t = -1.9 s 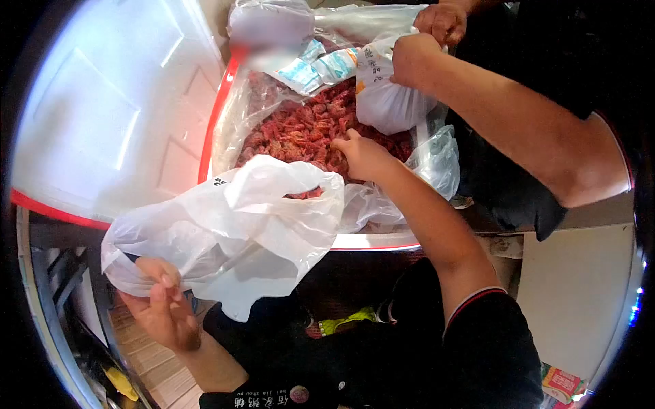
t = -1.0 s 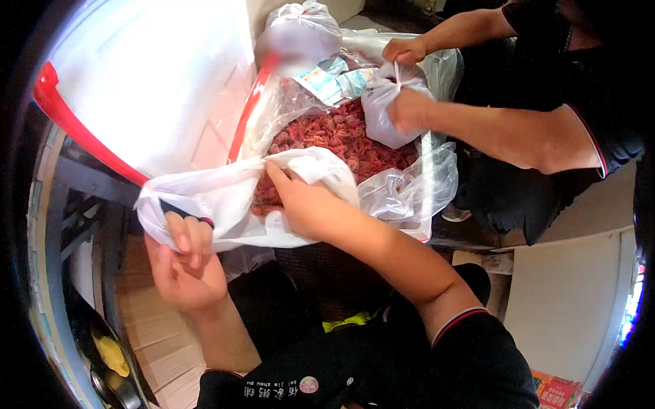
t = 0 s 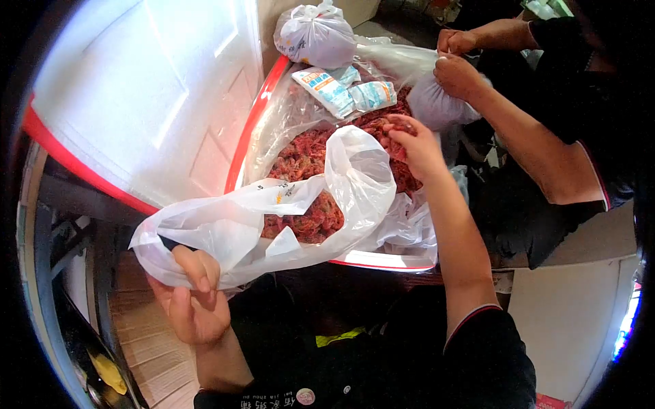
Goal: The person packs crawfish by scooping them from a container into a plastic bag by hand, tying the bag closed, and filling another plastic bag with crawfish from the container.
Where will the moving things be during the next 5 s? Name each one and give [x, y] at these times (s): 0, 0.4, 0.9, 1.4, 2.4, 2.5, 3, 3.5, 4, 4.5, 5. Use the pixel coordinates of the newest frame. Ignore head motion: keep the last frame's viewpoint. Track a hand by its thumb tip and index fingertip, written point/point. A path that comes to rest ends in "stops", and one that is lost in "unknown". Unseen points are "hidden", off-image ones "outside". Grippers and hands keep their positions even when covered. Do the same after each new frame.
white plastic bag with printed logo: [276, 215] [225, 243] [272, 245] [273, 239] [253, 233] [260, 229] [295, 221] [286, 221] [268, 233] [265, 233] [276, 222]
handful of red crawfish: [396, 135] [272, 211] hidden hidden hidden hidden hidden hidden hidden hidden hidden
handful of red crawfish: hidden hidden hidden [339, 135] [289, 235] hidden hidden hidden hidden hidden hidden
handful of red crawfish: hidden hidden hidden hidden hidden hidden hidden [362, 127] [369, 157] hidden hidden
left hand: [178, 290]/[163, 234] [190, 297]/[173, 228] [249, 387]/[280, 367] [256, 374]/[277, 360] [154, 304]/[182, 230] [146, 315]/[182, 254] [217, 379]/[274, 365] [188, 352]/[240, 349] [158, 266]/[199, 200] [197, 359]/[260, 317] [205, 354]/[257, 346]
right hand: [392, 129]/[389, 117] [271, 231]/[242, 200] [313, 166]/[313, 143] [335, 150]/[333, 130] [297, 242]/[268, 212] [315, 234]/[293, 200] [355, 148]/[358, 128] [358, 137]/[360, 125] [379, 160]/[342, 145] [338, 138]/[343, 129] [336, 139]/[342, 121]

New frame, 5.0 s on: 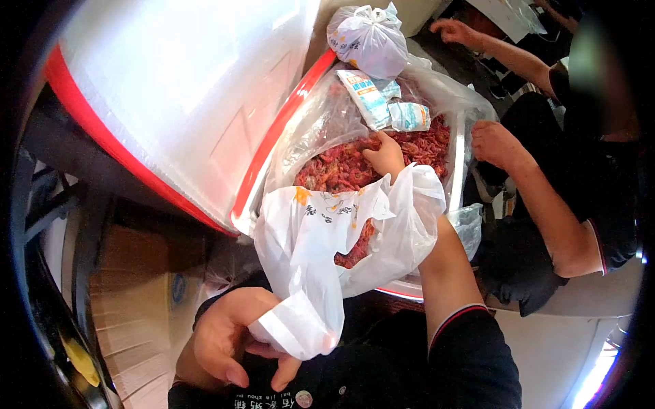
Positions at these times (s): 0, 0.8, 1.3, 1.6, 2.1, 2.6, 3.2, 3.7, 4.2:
white plastic bag with printed logo: [333, 240] [327, 272] [287, 254] [338, 259] [334, 252] [325, 259] [320, 260] [314, 283] [316, 259]
handful of red crawfish: [368, 146] [421, 156] [315, 252] hidden hidden hidden hidden hidden hidden
handful of red crawfish: hidden hidden hidden hidden hidden [360, 153] [410, 158] hidden hidden
left hand: [229, 385]/[289, 374] [184, 304]/[266, 213] [181, 362]/[217, 197] outside/[313, 394] [271, 398]/[309, 381] [257, 400]/[296, 382] [193, 332]/[254, 218] [216, 404]/[292, 373] [230, 406]/[269, 390]
right hand: [366, 151]/[376, 134] [437, 139]/[414, 117] [333, 260]/[319, 232] [419, 179]/[414, 166] [337, 190]/[326, 150] [361, 162]/[358, 147] [435, 173]/[439, 164] [382, 268]/[375, 244] [359, 150]/[355, 139]

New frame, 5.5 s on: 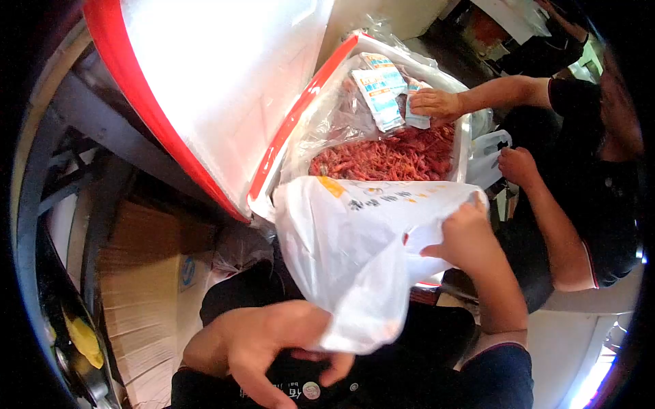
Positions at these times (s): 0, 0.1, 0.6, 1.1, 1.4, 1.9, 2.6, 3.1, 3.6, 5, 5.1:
white plastic bag with printed logo: [363, 245] [380, 255] [365, 257] [345, 252] [352, 252] [342, 253] [311, 255] [328, 245] [344, 257] [333, 254] [328, 252]
handful of red crawfish: hidden hidden hidden hidden hidden hidden [328, 172] [391, 196] hidden hidden hidden
left hand: outside/[335, 383] outside/[361, 382] outside/[373, 379] [303, 397]/[377, 347] [306, 380]/[379, 324] [292, 376]/[372, 313] [309, 373]/[389, 305] [258, 320]/[325, 199] [336, 404]/[353, 373] [346, 379]/[375, 351] [343, 373]/[378, 337]
right hand: [435, 262]/[443, 220] [450, 262]/[463, 220] [336, 168]/[338, 156] [319, 169]/[320, 147] [333, 160]/[338, 150] [339, 161]/[345, 153] [312, 160]/[319, 156] [402, 167]/[380, 161] [364, 158]/[365, 149] [311, 171]/[305, 156] [312, 174]/[306, 161]

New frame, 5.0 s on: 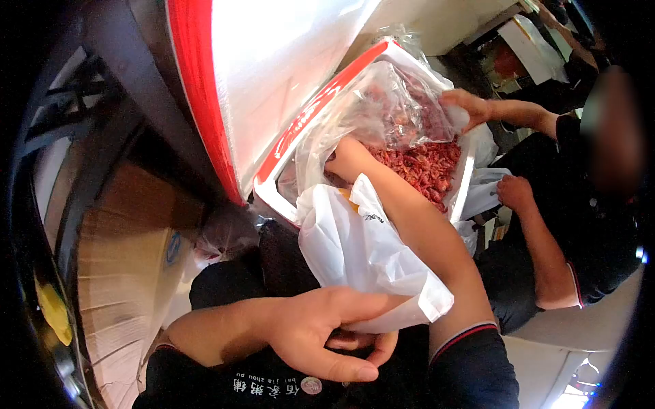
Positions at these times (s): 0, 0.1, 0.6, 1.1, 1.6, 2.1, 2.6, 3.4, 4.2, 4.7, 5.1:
white plastic bag with printed logo: [363, 251] [360, 248] [367, 223] [388, 209] [399, 230] [563, 338] [518, 315] [484, 258] [501, 265] [526, 282] [517, 258]
handful of red crawfish: hidden hidden [406, 160] [378, 230] hidden hidden hidden hidden hidden hidden hidden
handful of red crawfish: hidden hidden hidden hidden hidden hidden hidden hidden [459, 170] [446, 246] hidden
left hand: [371, 381]/[393, 353] [370, 375]/[398, 339] [284, 249]/[360, 192] [292, 287]/[353, 183] [372, 294]/[372, 187] [602, 305]/[622, 232] [515, 265]/[530, 240] [416, 163]/[439, 159] [460, 181]/[458, 166] [443, 263]/[447, 249] [428, 183]/[437, 167]
right hand: [323, 164]/[319, 149] [323, 168]/[319, 154] [401, 157]/[398, 152] [382, 242]/[374, 210] [464, 250]/[471, 232] [599, 298]/[610, 271] [558, 300]/[568, 278] [505, 345]/[517, 317] [513, 306]/[520, 281] [547, 318]/[540, 285] [517, 308]/[533, 281]

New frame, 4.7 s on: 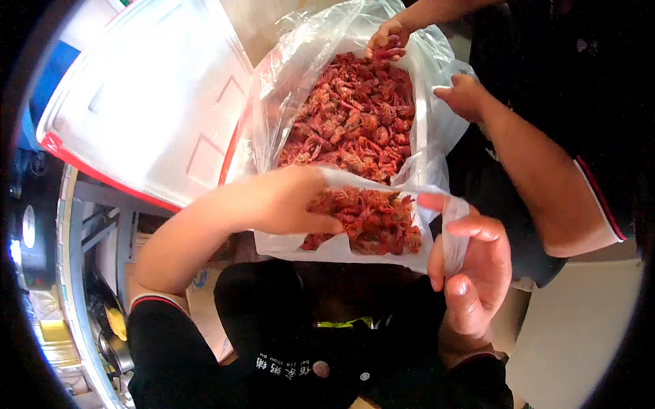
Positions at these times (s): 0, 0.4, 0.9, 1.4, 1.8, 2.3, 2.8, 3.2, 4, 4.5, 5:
white plastic bag with printed logo: [353, 227] [367, 190] [366, 212] [362, 226] [382, 231] [360, 201] [374, 196] [399, 221] [383, 181] [394, 203] [373, 194]
handful of red crawfish: hidden [374, 128] [357, 127] [356, 133] [383, 182] hidden hidden hidden hidden hidden hidden
handful of red crawfish: hidden hidden hidden hidden hidden hidden [370, 115] [376, 211] hidden hidden hidden
handful of red crawfish: hidden hidden hidden hidden hidden hidden hidden hidden [382, 118] [379, 149] hidden
left hand: [325, 224]/[341, 206] [372, 137]/[376, 116] [378, 133]/[386, 112] [380, 146]/[383, 118] [392, 196]/[403, 165] [374, 124]/[372, 114] [370, 120]/[368, 109] [379, 226]/[380, 209] [378, 123]/[381, 104] [403, 169]/[402, 157] [355, 119]/[349, 112]
right hand: [462, 284]/[453, 216] [417, 264]/[432, 213] [426, 252]/[435, 210] [446, 241]/[440, 204] [449, 253]/[442, 212] [423, 300]/[422, 245] [409, 280]/[412, 226] [483, 271]/[445, 224] [441, 239]/[421, 202] [464, 223]/[445, 189] [432, 296]/[422, 234]

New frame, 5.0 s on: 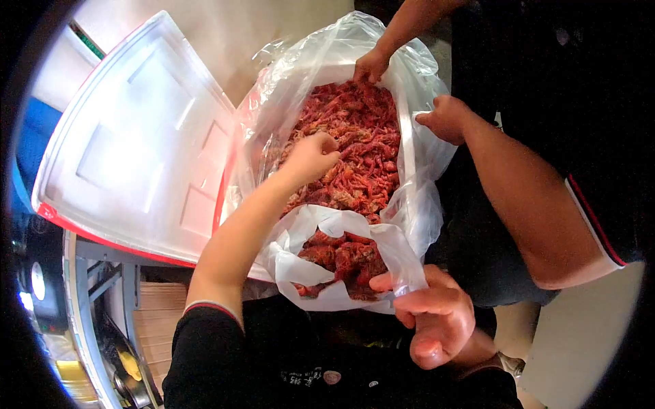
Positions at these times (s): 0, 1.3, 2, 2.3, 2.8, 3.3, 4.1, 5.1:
white plastic bag with printed logo: [343, 261] [342, 243] [334, 263] [342, 260] [347, 245] [364, 251] [315, 316] [332, 250]
handful of red crawfish: hidden [306, 143] [379, 263] hidden hidden hidden hidden hidden
left hand: [338, 156]/[332, 149] [307, 151]/[299, 146] [376, 270]/[388, 246] [292, 159]/[297, 149] [281, 138]/[278, 134] [315, 143]/[303, 139] [311, 178]/[304, 166] [309, 146]/[301, 144]
right hand: [407, 355]/[395, 297] [401, 308]/[393, 259] [429, 292]/[410, 249] [437, 293]/[414, 251] [423, 276]/[405, 238] [420, 283]/[413, 244] [430, 338]/[403, 297] [418, 271]/[393, 236]

